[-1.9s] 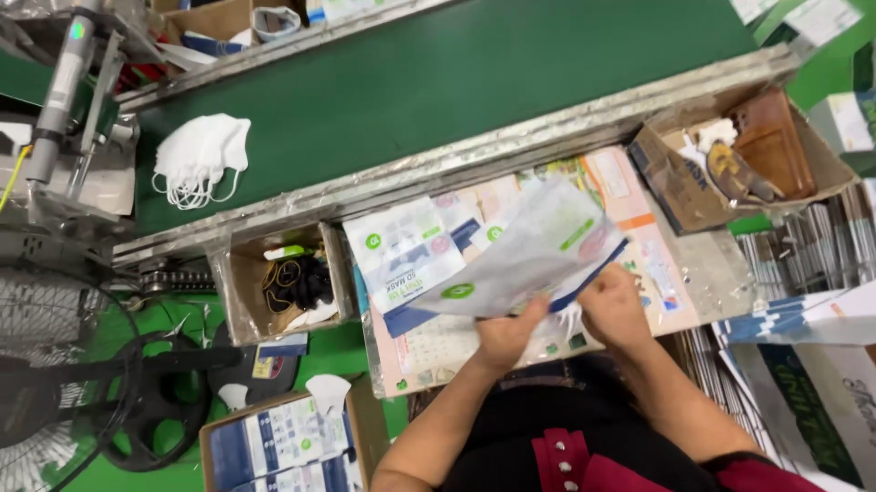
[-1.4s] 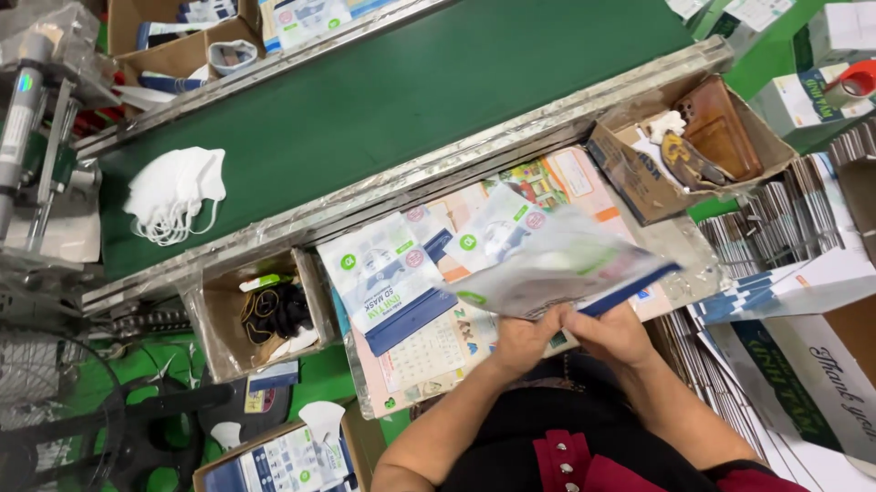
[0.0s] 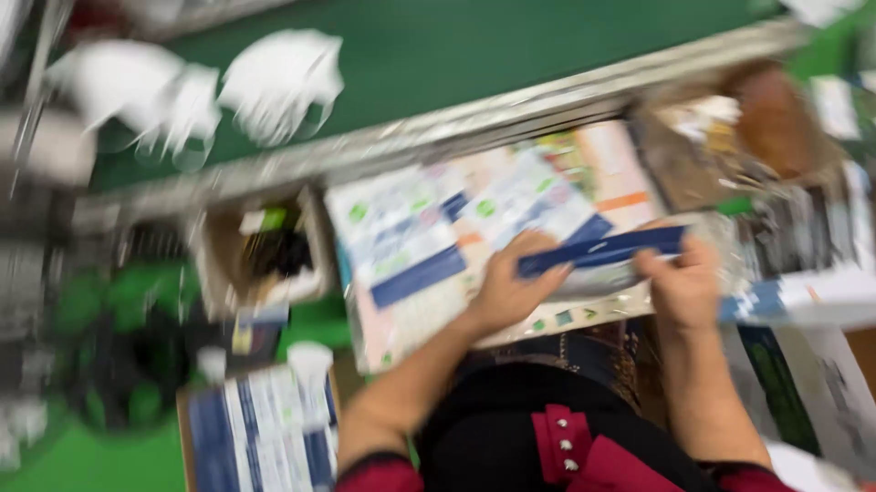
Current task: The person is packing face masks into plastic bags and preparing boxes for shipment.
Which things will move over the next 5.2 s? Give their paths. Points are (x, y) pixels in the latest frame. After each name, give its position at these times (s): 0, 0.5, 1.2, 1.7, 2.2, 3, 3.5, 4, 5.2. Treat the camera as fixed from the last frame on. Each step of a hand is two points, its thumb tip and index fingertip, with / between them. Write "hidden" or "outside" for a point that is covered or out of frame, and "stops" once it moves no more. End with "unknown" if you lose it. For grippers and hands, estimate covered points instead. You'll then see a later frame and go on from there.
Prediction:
white and blue mask bag: (602, 260) (587, 179) stops
white and blue mask bag: (537, 205) (537, 205) (537, 205) (537, 205) (537, 205) (537, 205) (537, 205) (529, 195) (553, 214)
stack of white masks: (281, 79) (309, 88) (345, 100) (507, 263) (509, 285) (605, 340) (649, 256) (644, 250) (613, 273)
right hand: (642, 254)/(649, 239) (587, 320)/(572, 315) (543, 320)/(533, 294) (580, 219)/(575, 204) (549, 270)/(537, 245) (596, 291)/(588, 276) (639, 280)/(640, 273) (661, 238)/(656, 219) (572, 255)/(577, 235)

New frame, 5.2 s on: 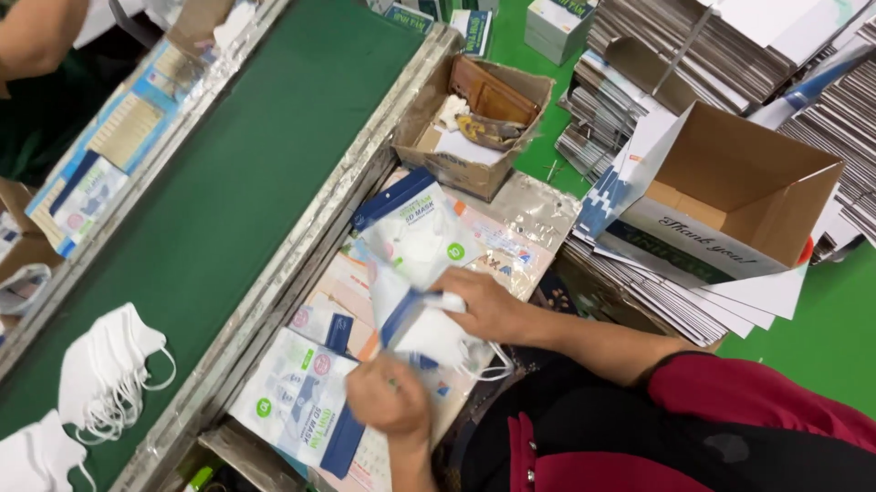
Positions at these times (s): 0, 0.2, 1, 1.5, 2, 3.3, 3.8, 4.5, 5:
white and blue mask bag: (397, 298) (376, 324) (367, 296) (431, 284) (426, 311) (427, 240) stops
stack of white masks: (445, 335) (476, 341) (364, 302) hidden hidden hidden hidden hidden hidden
stack of white masks: (112, 362) (112, 362) (112, 362) (112, 362) (112, 362) (118, 372) (341, 321) (382, 407) (444, 403)
left hand: (395, 355)/(398, 359) (436, 344)/(431, 345) (390, 330)/(376, 317) (450, 347)/(416, 331) (383, 352)/(373, 349) (144, 330)/(123, 334) (408, 335)/(359, 320) (410, 390)/(368, 378) (357, 418)/(356, 418)
right hand: (440, 310)/(431, 294) (442, 300)/(428, 283) (423, 327)/(407, 312) (444, 299)/(430, 295) (441, 291)/(441, 269) (446, 222)/(434, 209) (394, 305)/(379, 276) (431, 364)/(403, 361) (465, 331)/(445, 345)

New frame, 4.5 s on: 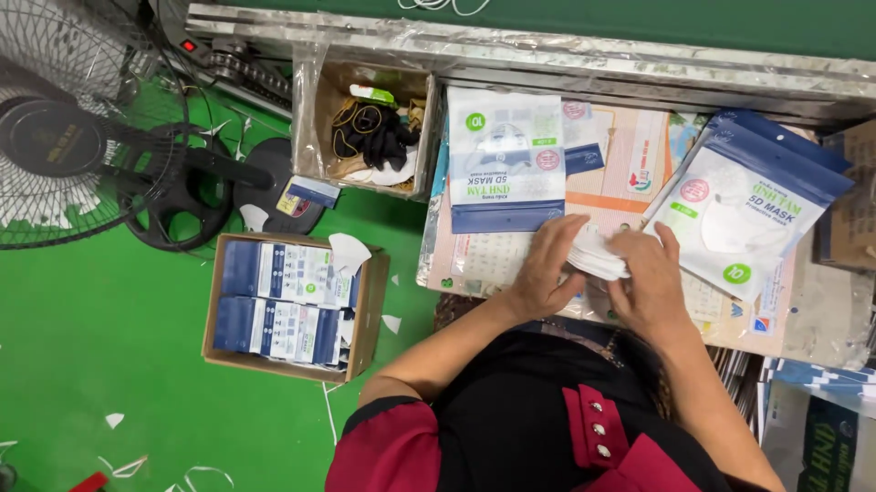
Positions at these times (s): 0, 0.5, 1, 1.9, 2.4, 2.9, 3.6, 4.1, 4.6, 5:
white and blue mask bag: (506, 160) (510, 150) (539, 140) (661, 186) (629, 203) (742, 290) (824, 294) (790, 181) (770, 164) (770, 164)
stack of white masks: (597, 251) (683, 332) (634, 231) (689, 266) (594, 227) hidden hidden hidden hidden hidden
stack of white masks: outside outside outside outside outside outside outside outside (553, 57) (691, 131)
left hand: (585, 259)/(586, 213) (527, 218)/(527, 216) (529, 196)/(528, 196) (595, 232)/(580, 191) (594, 240)/(587, 215) (652, 295)/(638, 258) (628, 269)/(623, 259) (658, 117)/(655, 71) unknown
right hand: (611, 266)/(612, 239) (701, 299)/(665, 281) (649, 214)/(650, 195) (665, 257)/(696, 209) (602, 288)/(602, 252) (641, 322)/(641, 316) (737, 297)/(737, 298) (782, 221)/(850, 196) (755, 205)/(781, 169) (671, 183)/(682, 147)

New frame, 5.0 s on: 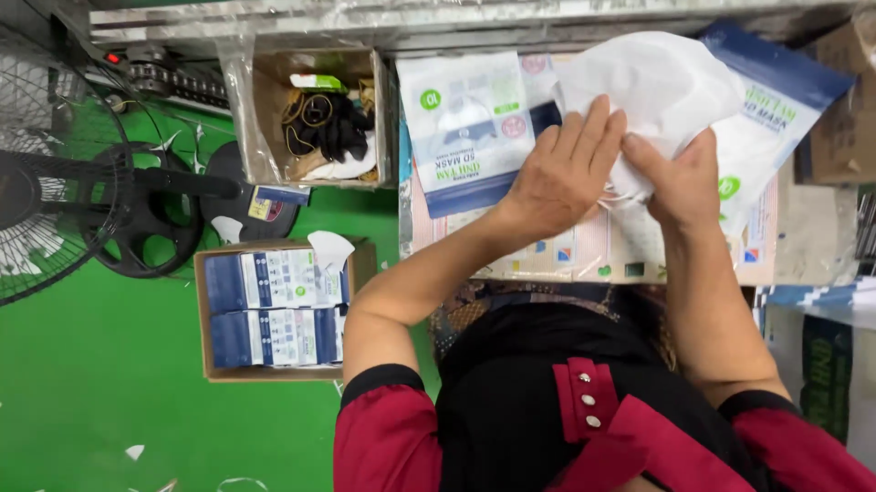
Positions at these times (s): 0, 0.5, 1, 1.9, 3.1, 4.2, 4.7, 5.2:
white and blue mask bag: (468, 133) (468, 133) (468, 133) (534, 128) (538, 161) (574, 266) (697, 138) (717, 140)
stack of white masks: (650, 98) (582, 195) (571, 212) (594, 224) (579, 206) hidden hidden hidden
left hand: (611, 158)/(612, 114) (556, 211)/(549, 162) (555, 222)/(561, 205) (531, 214)/(523, 218) (569, 228)/(553, 191) (553, 260)/(552, 257) (522, 200)/(509, 161) unknown
right hand: (639, 140)/(645, 99) (583, 213)/(615, 153) (564, 222)/(584, 168) (602, 186)/(604, 172) (592, 243)/(589, 216) (640, 256)/(644, 253) (711, 178)/(751, 145) (756, 198)/(797, 163)

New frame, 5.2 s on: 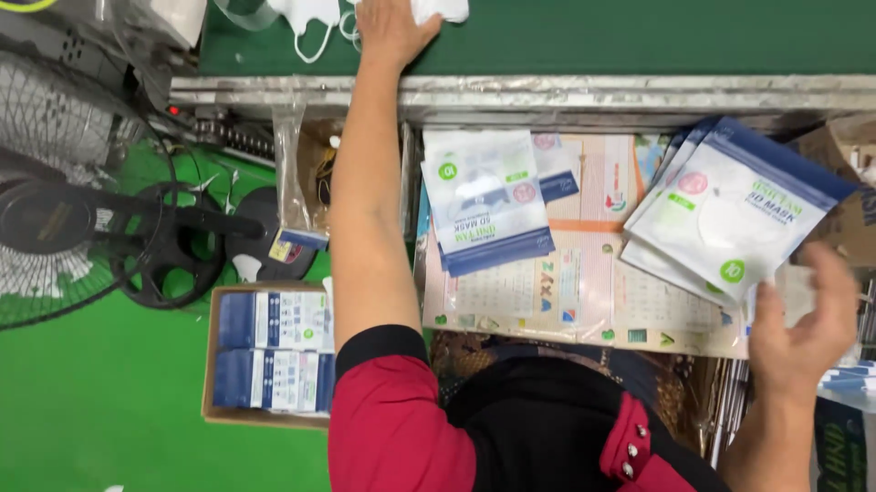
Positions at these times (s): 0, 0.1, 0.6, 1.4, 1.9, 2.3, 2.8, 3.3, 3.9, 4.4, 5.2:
white and blue mask bag: (486, 198) (486, 198) (486, 198) (486, 198) (486, 198) (485, 226) (589, 235) (554, 255) (556, 261) (662, 326) (756, 311)
stack of white masks: outside outside (601, 239) (562, 319) (575, 346) (611, 318) (616, 310) (570, 327) (547, 299) hidden hidden
right hand: (770, 280)/(806, 252) (736, 273)/(748, 248) (592, 271)/(603, 225) (576, 319)/(583, 281) (601, 320)/(597, 258) (651, 275)/(648, 255) (636, 258)/(640, 252) (597, 294)/(605, 269) (568, 336)/(557, 300) (648, 339)/(658, 320) (807, 321)/(800, 314)

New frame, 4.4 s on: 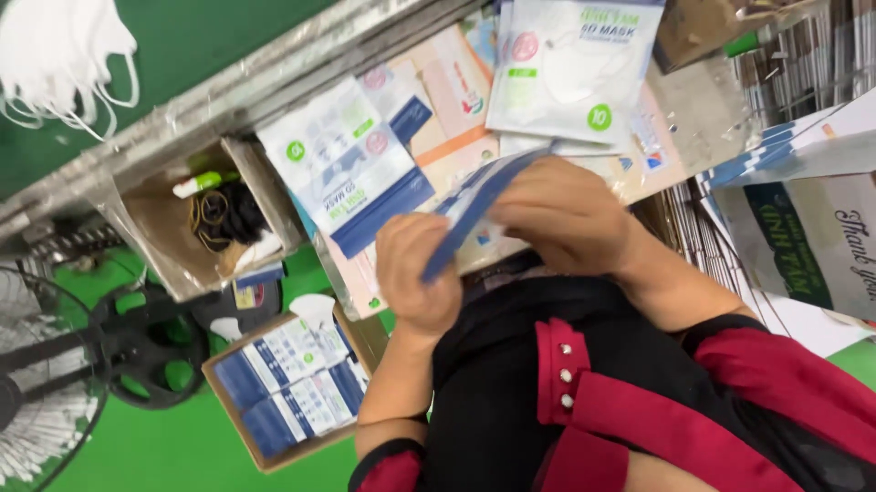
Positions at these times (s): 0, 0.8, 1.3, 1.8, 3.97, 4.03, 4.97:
white and blue mask bag: hidden hidden (562, 89) (594, 202) hidden hidden hidden
white and blue mask bag: hidden hidden (567, 77) (606, 193) hidden hidden hidden
white and blue mask bag: hidden hidden (574, 68) (608, 177) hidden hidden hidden
white and blue mask bag: (578, 66) (578, 66) (581, 64) (604, 163) hidden hidden hidden
white and blue mask bag: (482, 205) (590, 135) (591, 60) (603, 145) hidden hidden hidden
left hand: (449, 232)/(442, 224) (538, 177)/(522, 140) (555, 73)/(471, 15) (554, 199)/(553, 136) (362, 83)/(294, 41) (334, 38)/outside outside
right hand: (510, 215)/(503, 194) (657, 114)/(655, 109) (592, 100)/(597, 63) (638, 127)/(634, 94) (769, 141)/(769, 123) (721, 143)/(721, 125) (527, 162)/(524, 147)

